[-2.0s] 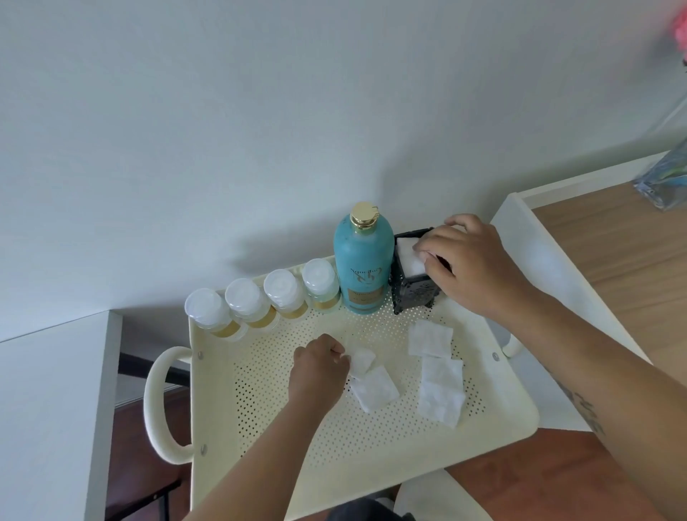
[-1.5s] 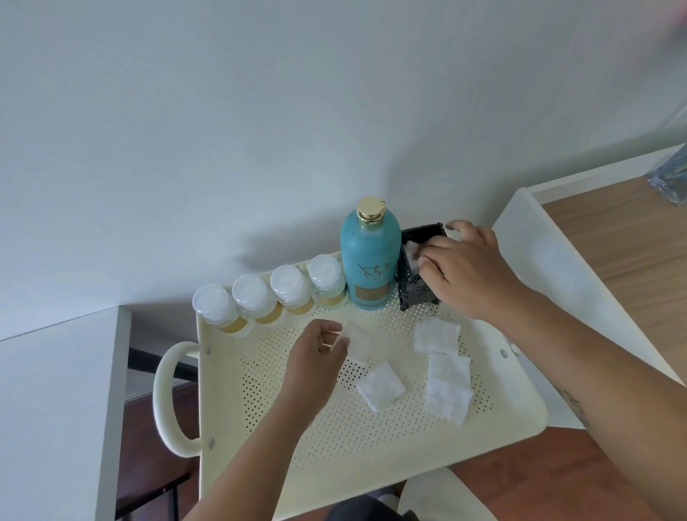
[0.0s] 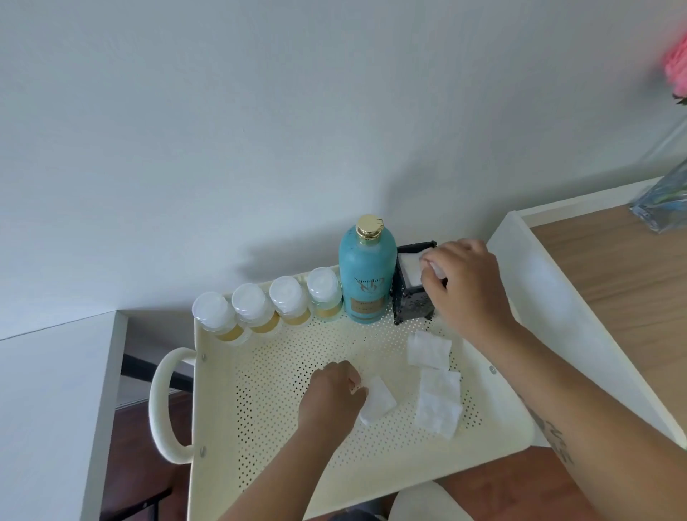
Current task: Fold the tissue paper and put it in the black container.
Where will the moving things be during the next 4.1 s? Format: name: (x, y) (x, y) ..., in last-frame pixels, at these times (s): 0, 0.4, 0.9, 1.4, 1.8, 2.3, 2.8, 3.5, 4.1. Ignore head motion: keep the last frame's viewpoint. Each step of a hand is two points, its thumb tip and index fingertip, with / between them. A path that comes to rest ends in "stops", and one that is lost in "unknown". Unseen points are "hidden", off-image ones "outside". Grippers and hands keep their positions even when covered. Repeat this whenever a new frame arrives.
white tissue square: (376, 400) (372, 392) (382, 339) (401, 311) (421, 263) (418, 267) (409, 272) (407, 270) (414, 268)
white tissue square: (440, 386) (440, 386) (440, 386) (440, 386) (440, 386) (440, 386) (435, 377) (402, 389) (393, 388)
white tissue square: (438, 416) (438, 416) (438, 416) (438, 416) (438, 416) (440, 414) (437, 410) (403, 423) (397, 419)
left hand: (362, 383)/(359, 376) (357, 377)/(358, 379) (362, 333)/(368, 327) (383, 310)/(387, 308) (392, 348)/(392, 346) (423, 386)/(413, 382) (406, 389)/(410, 391) (386, 413)/(375, 408) (374, 411)/(374, 410)
right hand: (431, 266)/(427, 268) (414, 273)/(416, 285) (424, 268)/(421, 275) (413, 300)/(414, 304) (433, 246)/(435, 256) (439, 246)/(437, 241) (434, 272)/(431, 289) (439, 275)/(429, 283) (398, 388)/(378, 361)

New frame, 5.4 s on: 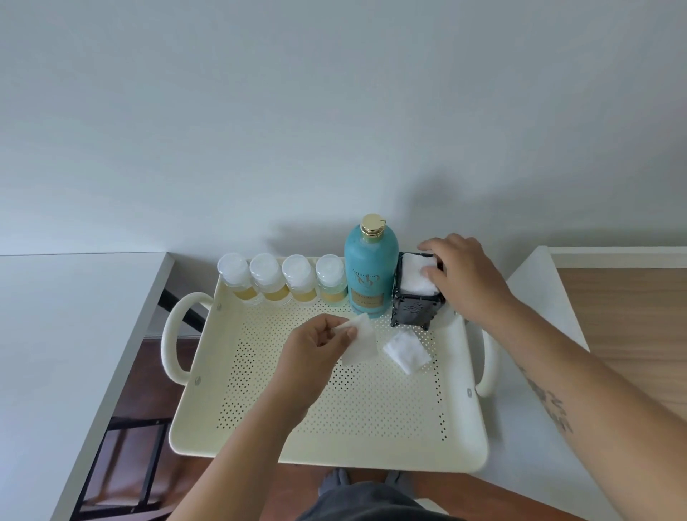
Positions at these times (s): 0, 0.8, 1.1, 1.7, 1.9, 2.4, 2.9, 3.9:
white tissue square: (357, 338) (384, 319) (406, 314) (420, 272) (412, 271) (415, 272) stops
white tissue square: (407, 350) (407, 350) (407, 350) (407, 350) (411, 352) (411, 350) (409, 349) (382, 357)
left hand: (352, 329)/(356, 331) (378, 308)/(383, 309) (396, 307)/(398, 307) (396, 351)/(383, 343) (405, 352)/(388, 344) (392, 351)/(382, 350) (396, 347)/(391, 348) (366, 352)/(363, 349)
right hand: (429, 267)/(423, 252) (408, 297)/(409, 288) (414, 301)/(413, 301) (440, 260)/(438, 254) (422, 282)/(413, 274) (420, 291)/(419, 277) (414, 301)/(414, 287) (392, 347)/(386, 352)

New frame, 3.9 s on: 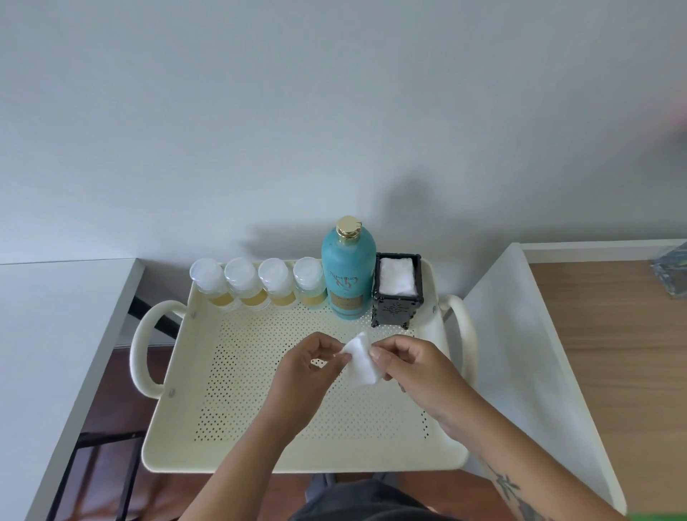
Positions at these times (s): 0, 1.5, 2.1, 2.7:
white tissue square: (362, 360) (396, 276) (395, 274) hidden
white tissue square: (357, 360) (345, 333) (360, 319) (398, 271)
left hand: (346, 355)/(343, 353) (329, 325)/(336, 321) (346, 310)/(351, 305) (300, 352)/(281, 331)
right hand: (372, 349)/(366, 355) (391, 299)/(395, 286) (367, 318)/(366, 306) (417, 264)/(425, 265)

